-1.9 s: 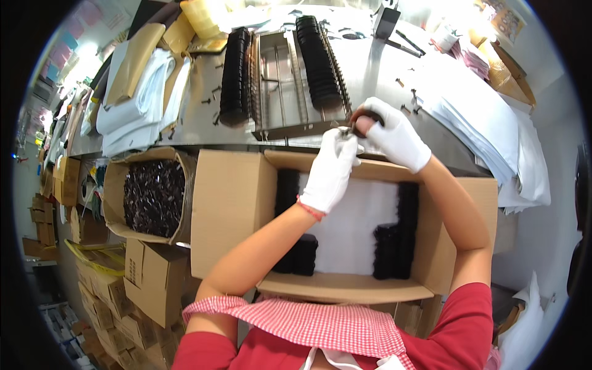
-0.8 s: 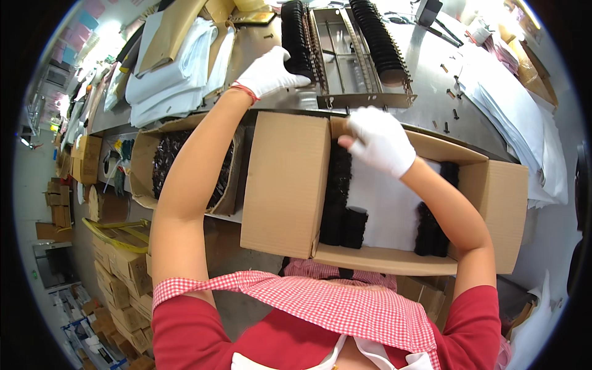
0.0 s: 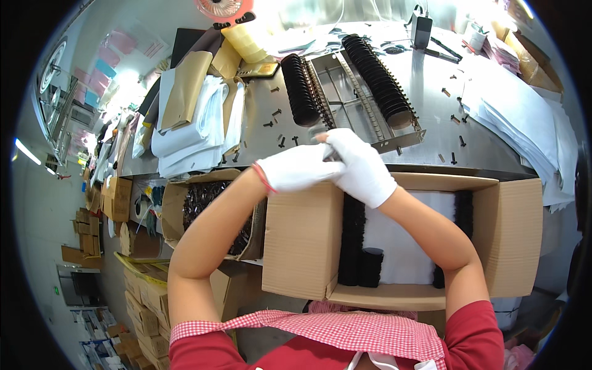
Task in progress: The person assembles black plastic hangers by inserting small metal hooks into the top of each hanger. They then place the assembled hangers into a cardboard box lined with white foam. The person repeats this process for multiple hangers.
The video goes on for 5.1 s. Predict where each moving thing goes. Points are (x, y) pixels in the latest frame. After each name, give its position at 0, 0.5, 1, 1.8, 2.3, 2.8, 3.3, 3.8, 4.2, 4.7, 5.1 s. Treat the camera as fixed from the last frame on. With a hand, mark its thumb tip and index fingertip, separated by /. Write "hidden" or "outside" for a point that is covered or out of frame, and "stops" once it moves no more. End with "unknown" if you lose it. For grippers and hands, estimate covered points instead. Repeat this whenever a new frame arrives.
stack of dark lenses: (305, 113) (303, 98) (336, 131) (373, 253) (363, 260) (358, 257) (357, 240) (371, 255) (365, 257) (372, 251) (372, 251)
single dark lens: hidden (402, 237) (402, 237) (400, 232) (373, 217) (353, 221) (358, 236) hidden hidden hidden hidden
single dark lens: hidden (378, 218) (378, 218) (378, 218) (370, 217) (350, 222) (356, 238) hidden hidden hidden hidden
left hand: (337, 171)/(334, 160) (315, 112)/(297, 99) (331, 124)/(333, 130) (383, 240)/(377, 236) (359, 236)/(363, 239) (348, 235)/(356, 236) (345, 216)/(351, 211) (386, 251)/(385, 244) (395, 247)/(389, 237) (306, 94)/(289, 78) (298, 84)/(294, 83)
right hand: (324, 162)/(321, 132) (360, 124)/(353, 115) (356, 107)/(353, 100) (398, 240)/(402, 228) (378, 222)/(374, 209) (357, 232)/(350, 213) (359, 258)/(352, 233) (397, 222)/(394, 212) (395, 191)/(389, 184) (329, 143)/(334, 108) (334, 147)/(341, 113)

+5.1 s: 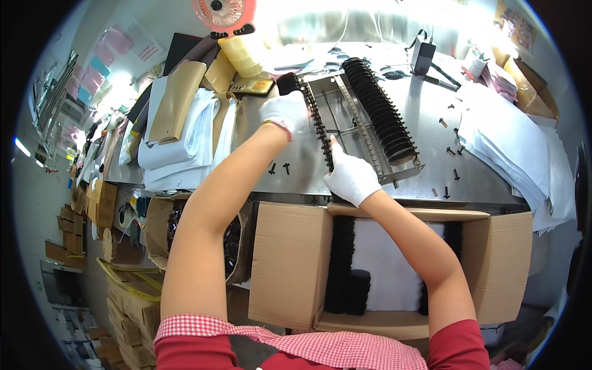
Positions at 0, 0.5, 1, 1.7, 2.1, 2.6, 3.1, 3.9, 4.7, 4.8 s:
metal lens rack: (348, 122) (354, 127) (350, 129) (359, 132) (366, 130) (355, 136) (348, 132) (346, 129) stops
stack of dark lenses: (290, 91) (356, 152) (345, 178) (343, 175) (322, 176) (420, 167) (410, 171) (376, 158) (371, 165) (369, 165)
left hand: (296, 107)/(292, 105) (312, 117)/(301, 100) (304, 99)/(295, 93) (299, 83)/(294, 81) (325, 165)/(327, 151) (394, 154)/(369, 117) (372, 137)/(364, 125) (382, 125)/(364, 104) (387, 158)/(378, 148) (387, 183)/(377, 158)
right hand: (329, 177)/(338, 141) (342, 155)/(345, 135) (344, 185)/(340, 170) (340, 186)/(338, 168) (308, 192)/(317, 136) (410, 171)/(417, 163) (405, 174)/(412, 163) (371, 171)/(369, 147) (358, 192)/(376, 135) (356, 207)/(374, 134)

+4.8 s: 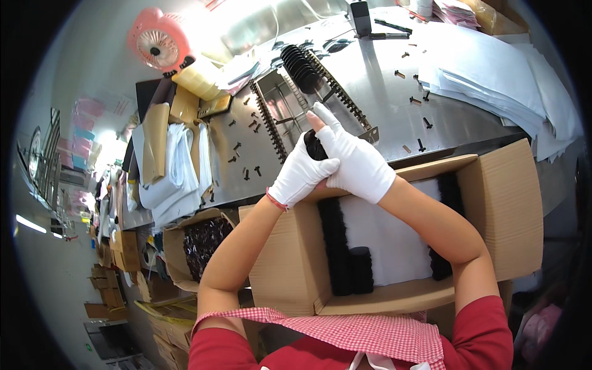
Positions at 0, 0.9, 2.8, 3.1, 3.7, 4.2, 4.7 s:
metal lens rack: (303, 111) (303, 111) (315, 119) (315, 113) (314, 114) stops
stack of dark lenses: (316, 146) (327, 216) (360, 249) stops
stack of dark lenses: (301, 69) hidden (309, 66) (306, 57) (309, 61) (316, 119) (364, 220)
left hand: (338, 158)/(327, 136) (319, 213)/(328, 209) (306, 89)/(300, 89) (318, 114)/(316, 117) (313, 62)/(304, 58) (325, 120)/(316, 105) (371, 225)/(369, 218)
right hand: (319, 189)/(309, 115) (302, 157)/(319, 156) (316, 125)/(331, 90) (312, 118)/(318, 92) (323, 135)/(318, 129) (308, 145)/(320, 99) (390, 175)/(366, 150)

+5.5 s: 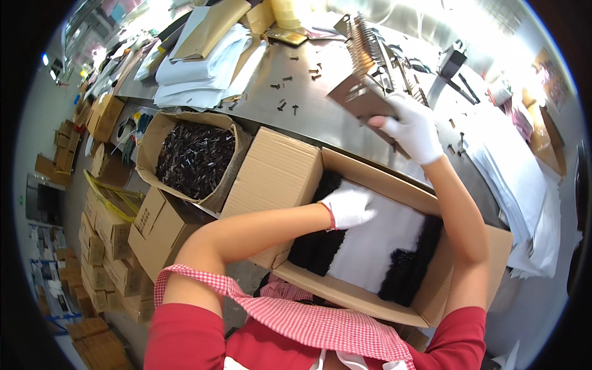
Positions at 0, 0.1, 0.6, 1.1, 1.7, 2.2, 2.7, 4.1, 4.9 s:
metal lens rack: (379, 79) (400, 64) (295, 87) (178, 126) (187, 159) (240, 131) (398, 162) hidden hidden
left hand: (369, 208)/(362, 197) (372, 165)/(366, 143) (242, 100)/(250, 44) (158, 137)/(157, 106) (170, 167)/(174, 138) (208, 142)/(228, 91) (391, 157)/(451, 117) (310, 275)/(332, 276) (247, 318)/(258, 324)
right hand: (374, 121)/(387, 111) (408, 107)/(408, 100) (422, 137)/(384, 140) (386, 92)/(376, 93) (429, 94)/(419, 90) (536, 300)/(532, 293) (478, 239)/(536, 187) (385, 195)/(396, 157) (240, 351)/(239, 355)

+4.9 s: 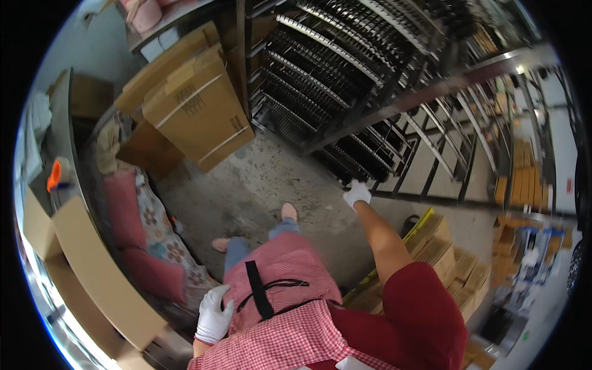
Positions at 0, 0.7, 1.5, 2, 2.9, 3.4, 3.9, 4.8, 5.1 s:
metal rack with four lens rows: (356, 159) (350, 195) hidden (82, 356) (89, 355) (89, 355) (90, 356) (95, 350) (93, 355)
stack of dark lenses: hidden hidden hidden hidden (67, 315) (66, 315) (67, 329) (71, 323) (63, 327)
left hand: (231, 303)/(226, 287) (247, 295)/(239, 282) unknown
right hand: (348, 192)/(355, 183) (357, 200)/(363, 198) unknown

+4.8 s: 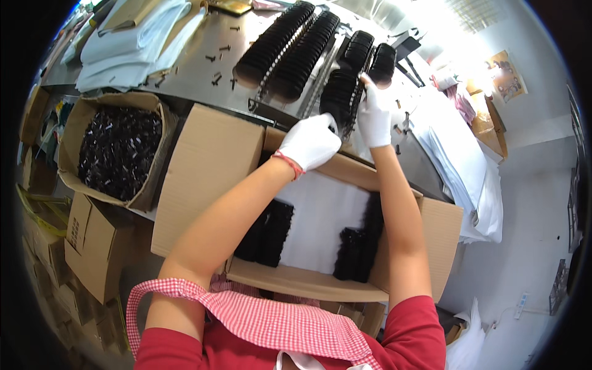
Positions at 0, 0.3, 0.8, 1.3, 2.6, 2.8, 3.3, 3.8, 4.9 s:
metal rack with four lens rows: (316, 74) (320, 69) (317, 81) (317, 81) (317, 81) (317, 81) (317, 81) (322, 68) (327, 68)
stack of dark lenses: (372, 97) (391, 99) (382, 148) (351, 217) (354, 233) stops
small stack of dark lenses: (382, 63) (382, 63) (382, 63) (382, 63) (382, 63) (382, 63) (382, 63) (381, 61) (386, 51)
single dark lens: hidden hidden (308, 112) (333, 184) (308, 210) (300, 188) hidden hidden hidden
left hand: (332, 135)/(334, 134) (346, 117)/(345, 118) (325, 121)/(337, 127) (339, 188)/(344, 196) (307, 227)/(309, 233) (240, 210)/(257, 208) (316, 167)/(323, 143) (333, 153)/(331, 138) (333, 144)/(335, 134)
right hand: (369, 93)/(366, 71) (387, 109)/(387, 86) (376, 155)/(385, 142) (350, 214)/(353, 203) (308, 219)/(305, 208) (300, 196)/(301, 191) (381, 121)/(388, 111) (369, 75)/(375, 59) (378, 51)/(385, 42)

